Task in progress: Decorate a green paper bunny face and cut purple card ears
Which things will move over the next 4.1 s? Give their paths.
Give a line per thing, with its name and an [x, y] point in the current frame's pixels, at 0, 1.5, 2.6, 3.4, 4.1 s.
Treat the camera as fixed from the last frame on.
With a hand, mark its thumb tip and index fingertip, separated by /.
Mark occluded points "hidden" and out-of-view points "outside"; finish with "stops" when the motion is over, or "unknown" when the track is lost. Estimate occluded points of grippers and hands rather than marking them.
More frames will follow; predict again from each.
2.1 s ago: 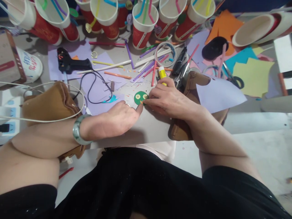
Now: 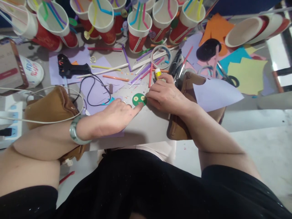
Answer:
green paper bunny face: [139, 100] [137, 100] [141, 90] [145, 81] [149, 75]
left hand: [128, 112]/[138, 104] [136, 105]/[134, 95] [142, 98]/[137, 84] [148, 89]/[143, 83] [101, 124]/[95, 131]
right hand: [148, 96]/[147, 100] [148, 91]/[144, 93] [147, 88]/[151, 94] [153, 78]/[154, 87] [158, 74]/[156, 83]

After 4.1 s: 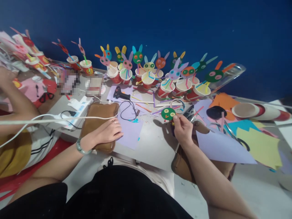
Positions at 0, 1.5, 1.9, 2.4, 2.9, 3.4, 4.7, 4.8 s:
green paper bunny face: [168, 114] [168, 115] [167, 115] [167, 115] [168, 114] [166, 109] [163, 107] [163, 107]
white pen: hidden [115, 140] [119, 132] [138, 114] hidden hidden [143, 124] [143, 124]
left hand: [124, 133]/[116, 136] [119, 130]/[114, 128] [118, 136]/[115, 134] [143, 126]/[140, 127] [150, 117]/[147, 118] [157, 121]/[151, 119] [160, 114]/[161, 112] [161, 114]/[161, 113]
right hand: [174, 115]/[171, 120] [173, 116]/[171, 121] [173, 116]/[171, 122] [172, 116]/[171, 122] [173, 114]/[171, 121] [172, 109]/[171, 116] [169, 105]/[167, 113] [169, 105]/[167, 114]

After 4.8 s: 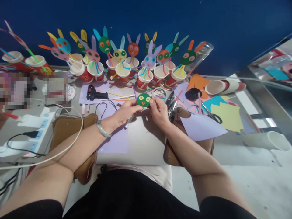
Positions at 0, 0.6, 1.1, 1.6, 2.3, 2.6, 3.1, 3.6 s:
right hand: [150, 98]/[150, 107] [149, 99]/[149, 108] [149, 100]/[149, 107] [148, 100]/[149, 108] [146, 102]/[148, 107] [145, 102]/[148, 107] [142, 104]/[146, 105] [143, 107]/[154, 92]

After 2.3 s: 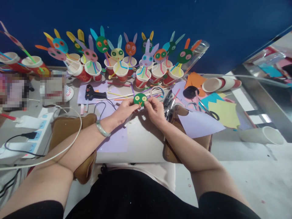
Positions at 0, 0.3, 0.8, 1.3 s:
right hand: [144, 100]/[146, 106] [143, 100]/[146, 106] [140, 103]/[145, 104] [142, 105]/[152, 90]

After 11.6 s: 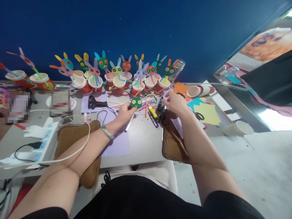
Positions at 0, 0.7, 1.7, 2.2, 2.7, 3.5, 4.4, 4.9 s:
left hand: [138, 108]/[136, 108] [139, 108]/[137, 108] [139, 109]/[137, 108] [140, 109]/[138, 108] [139, 108]/[137, 108] [140, 111]/[139, 110] [141, 113]/[140, 111] [143, 113]/[141, 112]

